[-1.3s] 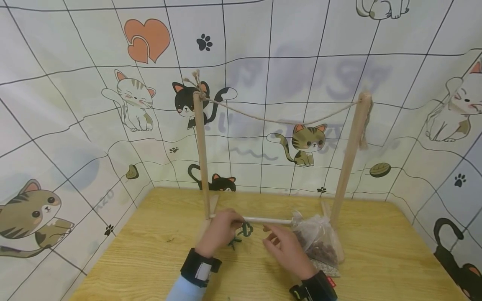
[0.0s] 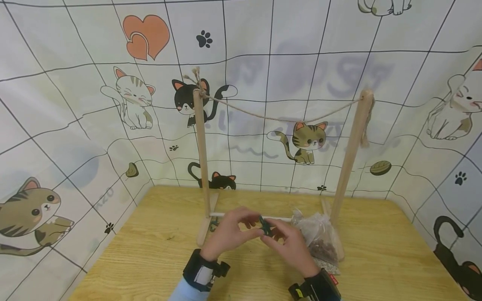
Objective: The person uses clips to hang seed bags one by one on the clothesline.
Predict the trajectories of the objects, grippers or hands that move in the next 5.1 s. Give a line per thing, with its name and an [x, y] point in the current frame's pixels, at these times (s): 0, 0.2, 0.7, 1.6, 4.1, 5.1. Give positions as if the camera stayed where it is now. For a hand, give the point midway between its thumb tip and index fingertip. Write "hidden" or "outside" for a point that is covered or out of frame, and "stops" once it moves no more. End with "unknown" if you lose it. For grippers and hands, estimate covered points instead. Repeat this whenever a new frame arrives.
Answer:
green plastic clip: [265, 226] [264, 227] [254, 222] [252, 224] [219, 116] [217, 101]
clear bag of reddish-brown seeds: [304, 229] [304, 229] [304, 229] [295, 238] [246, 186] [237, 156]
left hand: [266, 226] [266, 227] [259, 224] [254, 221] [217, 105] [216, 87]
right hand: [266, 229] [265, 229] [299, 217] [317, 220] [256, 160] [244, 130]

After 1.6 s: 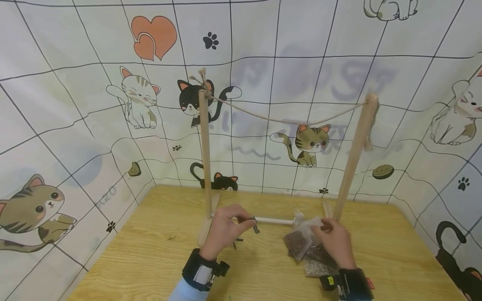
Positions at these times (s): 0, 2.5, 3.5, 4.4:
green plastic clip: [255, 225] [225, 117] [223, 102] [226, 109]
clear bag of reddish-brown seeds: [300, 239] [253, 184] [243, 155] [232, 137]
left hand: [257, 222] [223, 106] [223, 88] [227, 95]
right hand: [320, 223] [260, 161] [249, 131] [235, 108]

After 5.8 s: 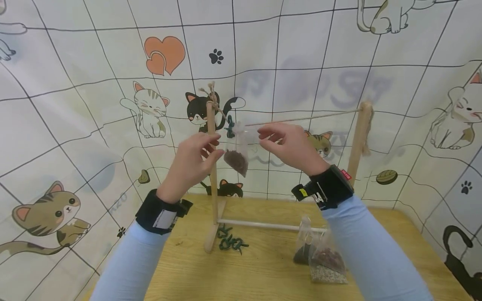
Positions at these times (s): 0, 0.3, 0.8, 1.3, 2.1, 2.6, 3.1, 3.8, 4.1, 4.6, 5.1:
green plastic clip: [239, 245] [239, 245] [239, 245] [239, 245] [239, 245] [239, 245] [241, 242] [242, 243] [244, 234] [254, 222] [264, 225]
left hand: [225, 144] [228, 163] [237, 187] [243, 209] [247, 222] [242, 234] [243, 244] [243, 247] [250, 238] [262, 226] [268, 230]
right hand: [262, 138] [284, 158] [297, 189] [302, 213] [310, 225] [273, 237] [259, 242] [259, 244] [263, 239] [268, 234] [268, 234]

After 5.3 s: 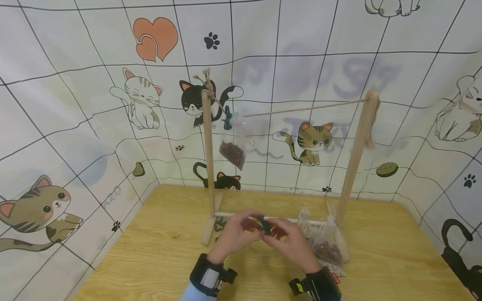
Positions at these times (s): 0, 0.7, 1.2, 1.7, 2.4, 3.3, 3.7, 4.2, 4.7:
green plastic clip: [264, 225] [262, 225] [260, 226] [259, 227] [258, 226] [249, 210] [245, 174] [247, 121] [249, 113]
clear bag of brown seeds: [327, 246] [327, 246] [327, 246] [323, 246] [324, 245] [301, 225] [283, 212] [268, 183] [267, 167]
left hand: [267, 225] [264, 224] [261, 224] [259, 223] [258, 222] [247, 206] [244, 171] [246, 113] [250, 100]
right hand: [266, 229] [272, 228] [323, 217] [338, 225] [334, 224] [311, 213] [293, 197] [280, 167] [278, 150]

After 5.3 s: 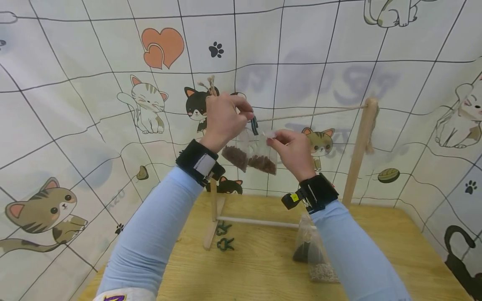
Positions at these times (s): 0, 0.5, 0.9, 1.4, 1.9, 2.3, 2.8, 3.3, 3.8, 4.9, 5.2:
left hand: [255, 111] [259, 114] [262, 119] [265, 123] [259, 129] [246, 142] [241, 173] [238, 199] [237, 214] [233, 243] [232, 244]
right hand: [271, 139] [267, 132] [267, 132] [268, 132] [277, 135] [303, 145] [314, 180] [305, 205] [288, 221] [243, 240] [243, 241]

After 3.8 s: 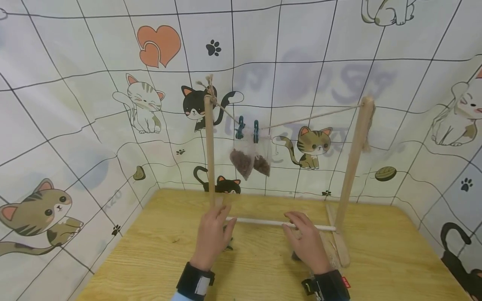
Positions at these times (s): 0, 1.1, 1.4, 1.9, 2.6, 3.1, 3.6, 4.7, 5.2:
green plastic clip: [229, 245] [229, 245] [228, 242] [229, 235] [255, 228] [259, 227] [263, 230] hidden [260, 230]
left hand: [236, 213] [231, 243] [230, 244] [234, 241] [260, 226] stops
right hand: [286, 220] [241, 240] [241, 240] [248, 236] [262, 233] [264, 235] [263, 236] [317, 226] [322, 233]

